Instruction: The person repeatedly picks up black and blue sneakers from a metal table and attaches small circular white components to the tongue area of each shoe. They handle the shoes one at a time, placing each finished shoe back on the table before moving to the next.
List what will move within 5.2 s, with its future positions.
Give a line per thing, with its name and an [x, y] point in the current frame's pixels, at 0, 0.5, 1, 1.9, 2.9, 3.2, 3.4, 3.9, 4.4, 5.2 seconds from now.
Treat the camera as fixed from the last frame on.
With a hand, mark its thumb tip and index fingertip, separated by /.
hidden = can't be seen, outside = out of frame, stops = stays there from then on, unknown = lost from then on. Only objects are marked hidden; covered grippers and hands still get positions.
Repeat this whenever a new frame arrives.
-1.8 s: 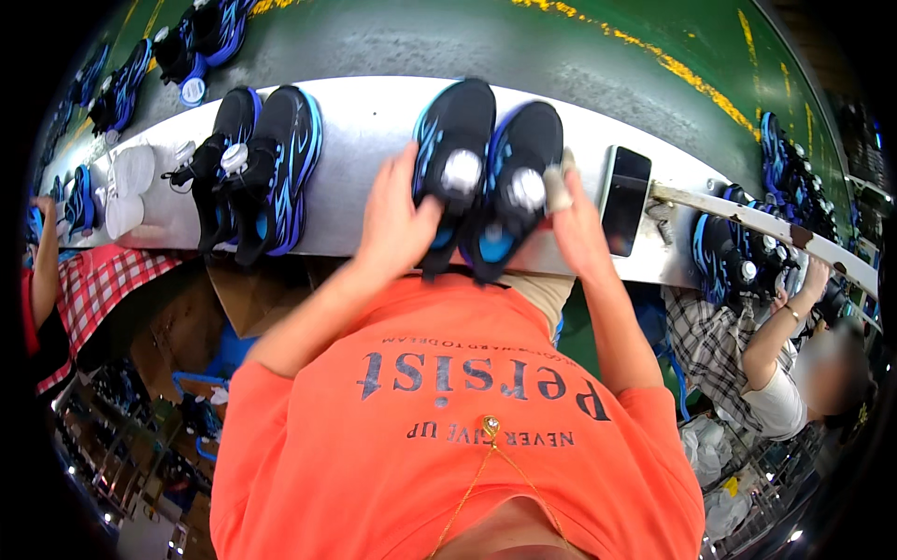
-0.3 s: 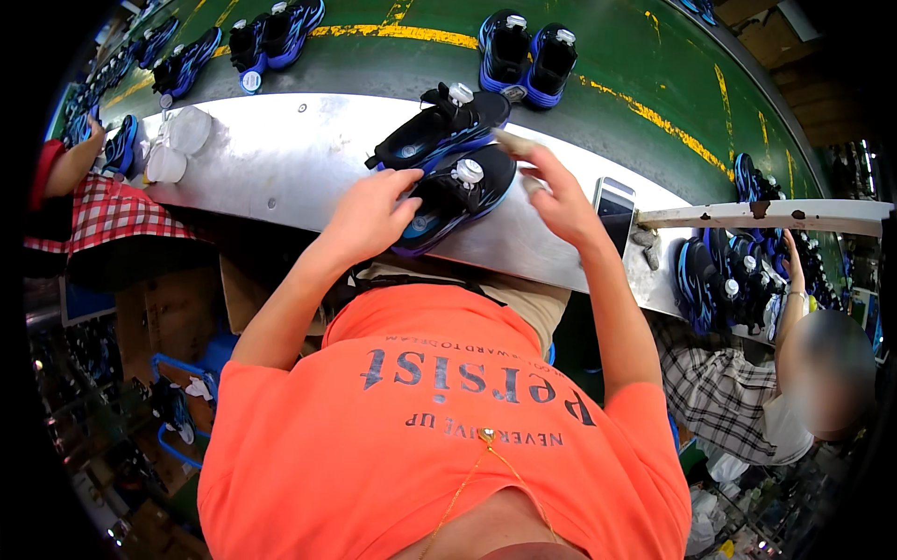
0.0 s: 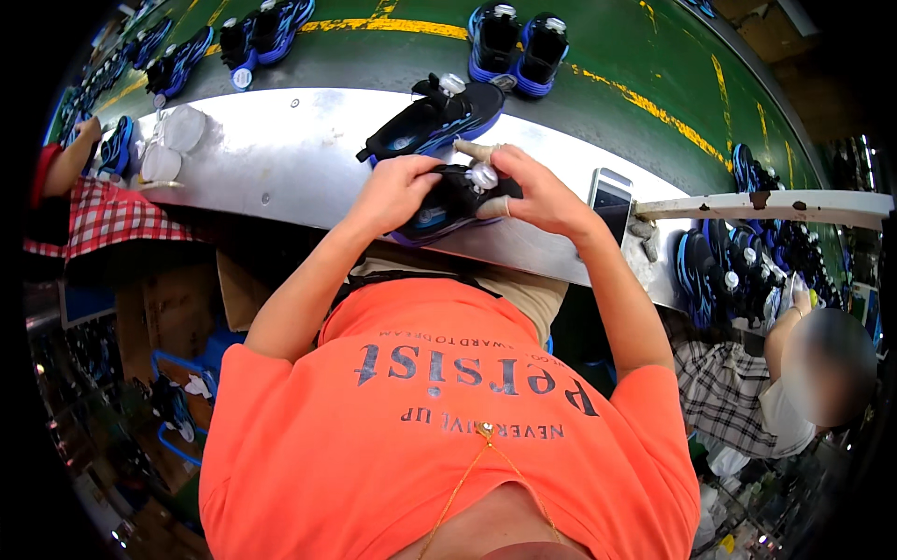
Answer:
black and blue sneaker: [451, 200] [475, 197] [480, 204] [470, 212] [474, 194] [479, 191] [480, 189] [481, 186] [475, 195] [482, 182]
left hand: [435, 181]/[440, 171] [450, 174]/[450, 169] [471, 206]/[447, 212] [460, 206]/[459, 213] [469, 223]/[475, 233] [470, 228]/[472, 238] [467, 227]/[475, 237] [451, 207]/[453, 213] [468, 214]/[494, 187] [455, 225]/[464, 243]
right hand: [484, 215]/[461, 147] [486, 206]/[481, 163] [490, 215]/[480, 181] [483, 195]/[471, 179] [474, 215]/[472, 176] [476, 218]/[474, 181] [480, 216]/[476, 186] [481, 205]/[481, 184] [479, 146]/[492, 128] [488, 208]/[467, 174]

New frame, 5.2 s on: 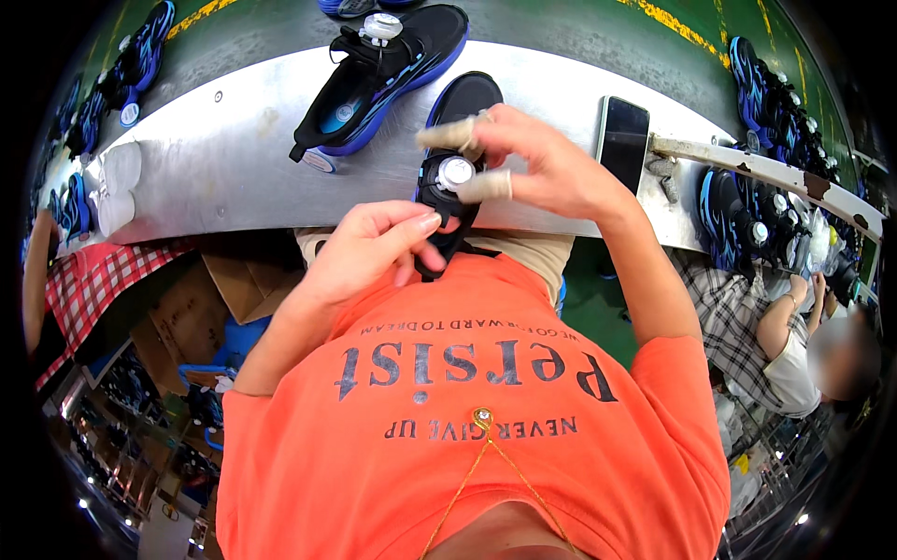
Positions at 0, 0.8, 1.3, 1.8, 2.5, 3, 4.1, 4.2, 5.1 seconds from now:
black and blue sneaker: [453, 168] [474, 134] [468, 138] [461, 158] outside stops
black and blue sneaker: [378, 77] [378, 77] [378, 77] [376, 71] [401, 142] [414, 147] [421, 142] [417, 141] [410, 142]
left hand: [431, 216]/[447, 230] [440, 207]/[457, 215] [451, 212]/[468, 221] [329, 95]/[326, 65] [373, 135]/[378, 124] [409, 172]/[406, 188] [418, 184]/[433, 190] [401, 178]/[428, 182] [401, 182]/[425, 186]
right hand: [468, 190]/[433, 147] [449, 192]/[428, 163] [455, 200]/[448, 168] [523, 180]/[516, 112] [431, 150]/[384, 91] [445, 161]/[399, 124] [434, 152]/[417, 118] [436, 174]/[426, 147] [413, 171]/[404, 129]

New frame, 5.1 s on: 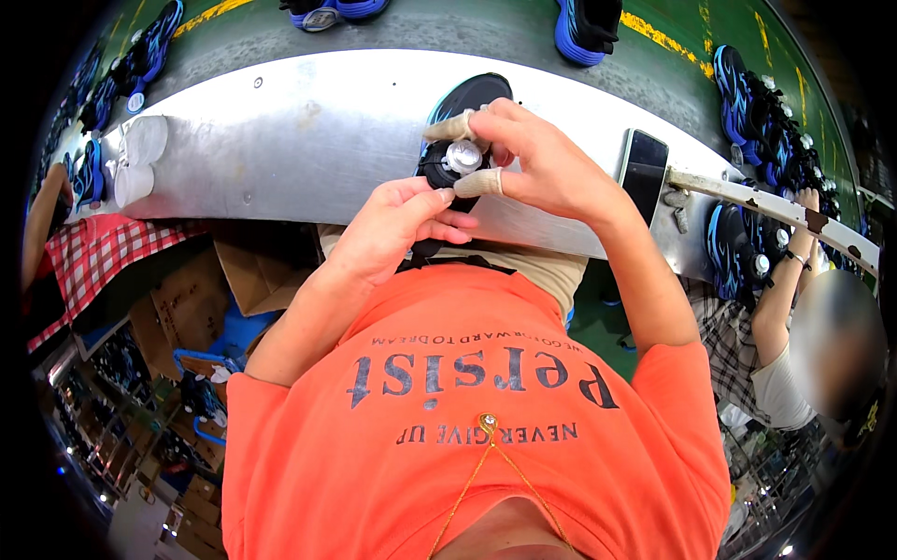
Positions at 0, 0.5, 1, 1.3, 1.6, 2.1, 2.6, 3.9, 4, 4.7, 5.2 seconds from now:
black and blue sneaker: [458, 154] [458, 151] [460, 161] [450, 184] [451, 184] [447, 160] hidden outside stops
left hand: [447, 191]/[466, 197] [447, 191]/[467, 191] [475, 173]/[458, 144] [449, 195]/[469, 168] [456, 205]/[468, 177] [417, 195]/[414, 145] [778, 301]/[822, 173] unknown
right hand: [461, 181]/[456, 141] [455, 177]/[446, 141] [465, 82]/[468, 58] [443, 92]/[441, 68] [440, 92]/[437, 68] [511, 129]/[503, 111] [552, 206]/[541, 190] [405, 182]/[389, 159] [407, 179]/[391, 156] unknown

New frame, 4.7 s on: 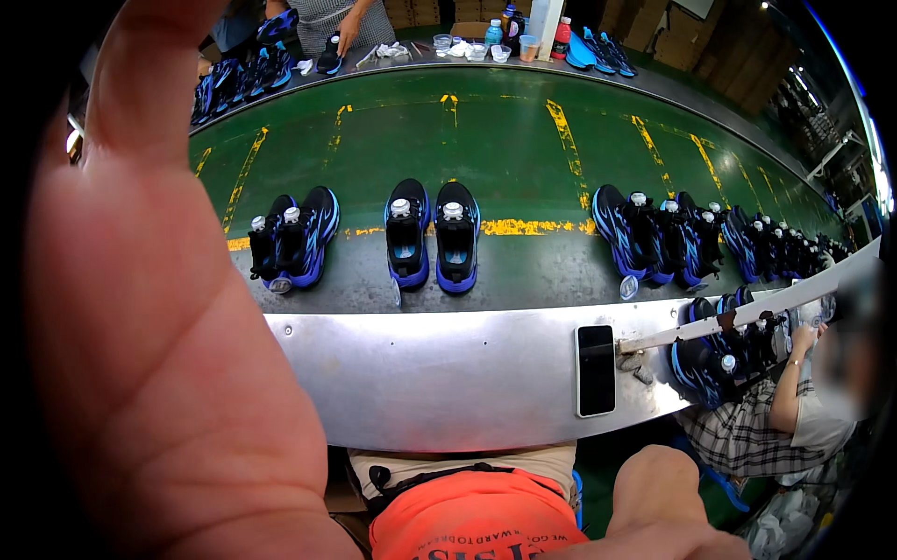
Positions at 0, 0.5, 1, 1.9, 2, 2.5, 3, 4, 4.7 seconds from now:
black and blue sneaker: [624, 234] [624, 234] [624, 234] [624, 234] [624, 234] [586, 246] [436, 346] [444, 351] [444, 351]
black and blue sneaker: [660, 239] [660, 239] [660, 239] [660, 239] [660, 239] [623, 261] [484, 385] [518, 386] [515, 383]
left hand: [135, 350]/[101, 137] [146, 409]/[74, 169] [183, 514]/[43, 307] [611, 279]/[607, 167] [627, 260]/[635, 223] [602, 290]/[591, 276] [428, 413]/[439, 396] [506, 395]/[488, 396] [507, 408]/[509, 417]

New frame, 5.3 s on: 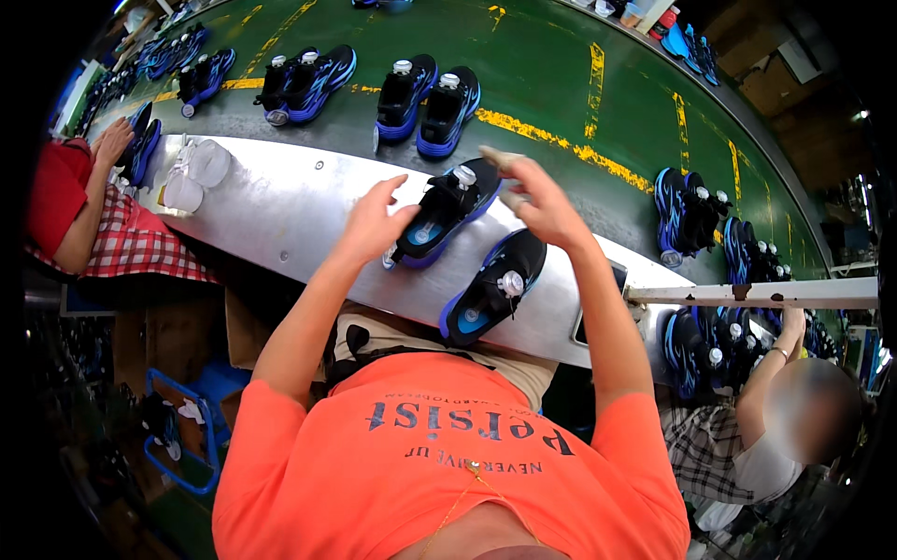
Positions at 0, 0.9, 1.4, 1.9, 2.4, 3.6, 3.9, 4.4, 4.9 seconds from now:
black and blue sneaker: [446, 211] [462, 240] [474, 247] [496, 269] [513, 278] [515, 277] [515, 277] [510, 273] [495, 288]
black and blue sneaker: [495, 287] [495, 287] [495, 287] [495, 287] [524, 310] [545, 304] stops
left hand: [412, 207]/[416, 193] [455, 258]/[450, 268] [474, 270]/[469, 282] [492, 264]/[482, 253] [508, 289]/[517, 277] [533, 338]/[530, 337] [534, 338]/[532, 334] [516, 277]/[524, 254] [513, 298]/[521, 261]
right hand: [506, 207]/[486, 163] [481, 256]/[462, 220] [485, 253]/[482, 227] [532, 316]/[521, 283] [534, 319]/[536, 298] [551, 329]/[552, 305] [548, 329]/[554, 301] [547, 231]/[547, 214] [488, 223]/[488, 202]

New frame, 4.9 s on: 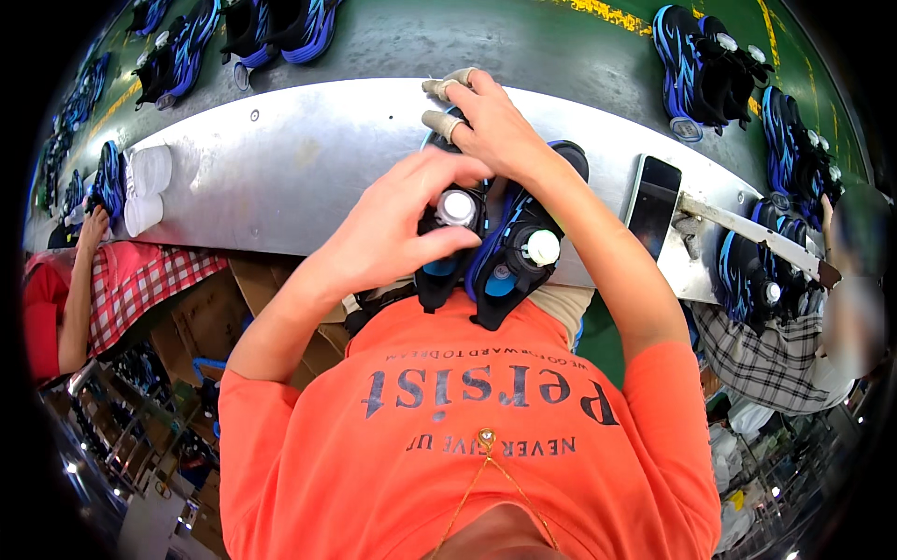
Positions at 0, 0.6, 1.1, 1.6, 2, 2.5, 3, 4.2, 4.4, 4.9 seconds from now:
black and blue sneaker: [450, 217] [447, 211] [447, 212] [445, 206] [448, 203] [453, 202] [455, 202] outside stops
black and blue sneaker: [683, 67] [683, 67] [683, 67] [683, 67] [683, 67] [683, 67] [683, 67] [629, 38] [500, 113] [441, 139]
black and blue sneaker: [727, 76] [727, 76] [727, 76] [727, 76] [727, 76] [727, 76] [727, 76] [672, 40] [580, 133] [509, 195]
left hand: [467, 238]/[473, 180] [462, 239]/[454, 181] [398, 254]/[413, 258] [434, 251]/[457, 249] [436, 248]/[460, 249] [442, 245]/[467, 242] [440, 259]/[459, 261] [539, 67]/[525, 56] [473, 146]/[457, 113] [458, 217]/[461, 194]
right hand: [435, 119]/[432, 89] [437, 121]/[431, 95] [481, 177]/[458, 112] [478, 230]/[433, 192] [464, 239]/[432, 212] [466, 242]/[447, 203] [490, 204]/[477, 176] [630, 81]/[651, 61] [501, 211]/[523, 179] [566, 246]/[551, 181]

